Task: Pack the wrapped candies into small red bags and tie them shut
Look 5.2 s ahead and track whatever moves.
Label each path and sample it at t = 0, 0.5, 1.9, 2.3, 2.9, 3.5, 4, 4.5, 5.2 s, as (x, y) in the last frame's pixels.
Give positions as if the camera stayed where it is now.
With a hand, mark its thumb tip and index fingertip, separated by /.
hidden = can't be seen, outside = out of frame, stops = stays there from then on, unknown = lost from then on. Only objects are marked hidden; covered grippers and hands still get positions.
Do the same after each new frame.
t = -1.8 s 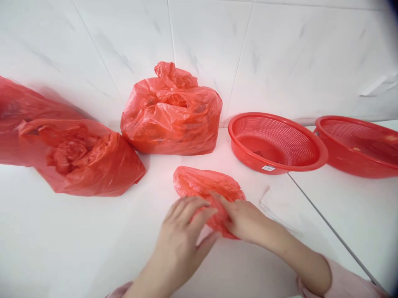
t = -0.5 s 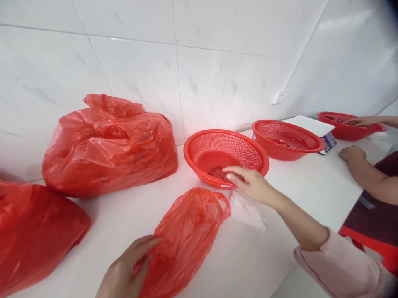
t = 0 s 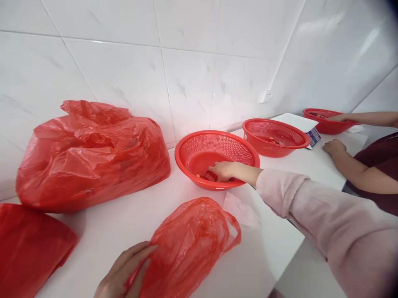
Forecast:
small red plastic bag: (182, 247) (184, 247) (174, 237) (176, 242) stops
red candy packet with yellow lettering: (211, 175) (217, 160) (181, 220) (181, 224) stops
dark red wrapped candy: hidden (229, 177) hidden hidden (224, 175) (191, 195) (161, 252) (159, 249) (159, 249)
dark red wrapped candy: hidden hidden hidden hidden hidden hidden (218, 187) (227, 177) (196, 198)
right hand: (216, 186)/(210, 177) (220, 160)/(215, 154) (187, 226)/(179, 208) (209, 175)/(204, 168) (226, 178)/(225, 174) (198, 192)/(200, 190) (180, 236)/(168, 251) (232, 183)/(229, 181) (198, 193)/(189, 183)

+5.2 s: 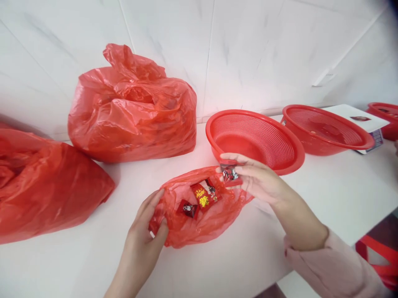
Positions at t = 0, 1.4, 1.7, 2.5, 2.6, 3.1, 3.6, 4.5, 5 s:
small red plastic bag: (199, 209) (203, 208) (203, 208) (203, 208) (203, 209) (203, 209) (202, 209) (192, 216) (192, 216)
dark red wrapped candy: (230, 174) (194, 197) stops
small orange-red wrapped candy: hidden (232, 158) (240, 137) (185, 223) stops
red and gold wrapped candy: hidden hidden hidden hidden hidden (236, 149) (229, 161) (226, 240) (217, 211)
white tissue: (269, 202) (269, 202) (269, 202) (269, 202) (269, 202) (269, 202) (269, 202) (276, 205) (280, 207)
left hand: (164, 217)/(164, 190) (163, 219)/(164, 191) (164, 217)/(164, 190) (162, 221)/(164, 190) (161, 222)/(164, 191) (162, 221)/(164, 190) (164, 219)/(164, 190) (217, 232)/(222, 220) (207, 213)/(207, 196)
right hand: (234, 169)/(223, 158) (234, 167)/(230, 165) (234, 145)/(234, 152) (222, 146)/(217, 141) (229, 153)/(226, 142) (232, 155)/(233, 154) (234, 166)/(222, 160) (231, 217)/(228, 227) (280, 196)/(276, 194)

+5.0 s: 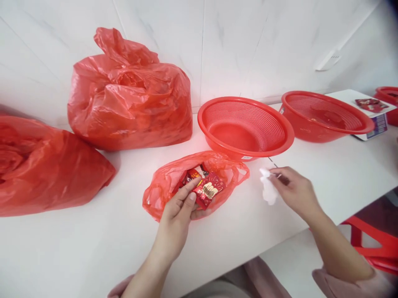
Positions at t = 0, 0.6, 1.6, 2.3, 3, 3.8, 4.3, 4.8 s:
small red plastic bag: (193, 184) (193, 184) (193, 184) (193, 184) (193, 184) (196, 186) (179, 194) (174, 205)
red and gold wrapped candy: (208, 190) hidden (203, 184) (215, 193) (202, 181) (199, 191) hidden hidden
white tissue: (269, 187) (217, 183) (215, 192) (230, 182) (272, 182) (269, 178) stops
left hand: (197, 189)/(199, 177) (211, 195)/(220, 188) (206, 188)/(198, 170) (224, 197)/(214, 177) (198, 174)/(198, 183) (144, 206)/(155, 199) unknown
right hand: (270, 177)/(267, 176) (222, 164)/(222, 169) (205, 199)/(201, 184) (220, 184)/(217, 192) (277, 173)/(270, 191) (241, 169)/(248, 176) (277, 82)/(280, 100) unknown

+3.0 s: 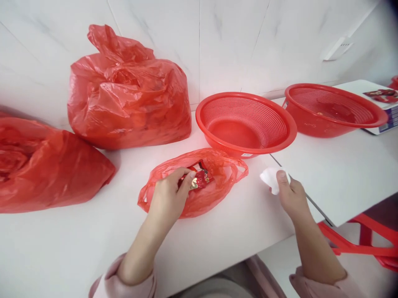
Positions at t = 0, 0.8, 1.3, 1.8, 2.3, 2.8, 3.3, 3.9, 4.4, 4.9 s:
small red plastic bag: (196, 184) (193, 185) (163, 194) (155, 207) (160, 191) (178, 180) (169, 209) (182, 187) (190, 193) (180, 193)
red and gold wrapped candy: (199, 180) (197, 189) hidden hidden hidden hidden hidden hidden hidden hidden
left hand: (194, 173)/(195, 181) (141, 204)/(153, 197) unknown
right hand: (277, 171)/(270, 189) (239, 167)/(246, 174) (264, 73)/(270, 93) unknown

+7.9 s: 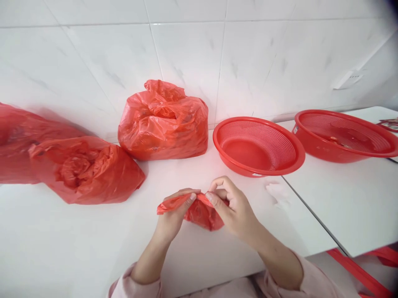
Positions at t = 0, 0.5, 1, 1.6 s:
small red plastic bag: (200, 211) (200, 208) (201, 219) (194, 225)
left hand: (195, 194)/(199, 192) (193, 207)/(198, 200) (194, 205)/(197, 201) (188, 207)/(196, 201)
right hand: (209, 195)/(211, 196) (209, 199)/(200, 192) (201, 205)/(197, 194) (199, 205)/(196, 204)

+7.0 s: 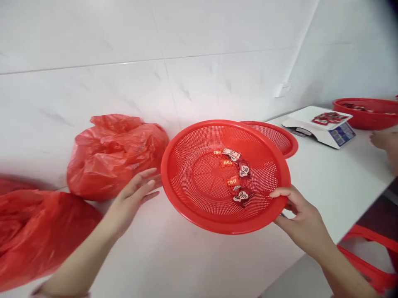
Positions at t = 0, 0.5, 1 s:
red plastic colander basket: (225, 176) (232, 164) (220, 160)
left hand: (155, 180)/(158, 170) outside (41, 222)/(37, 221)
right hand: (268, 208)/(269, 195) (250, 189)/(258, 181) (230, 200)/(244, 181)

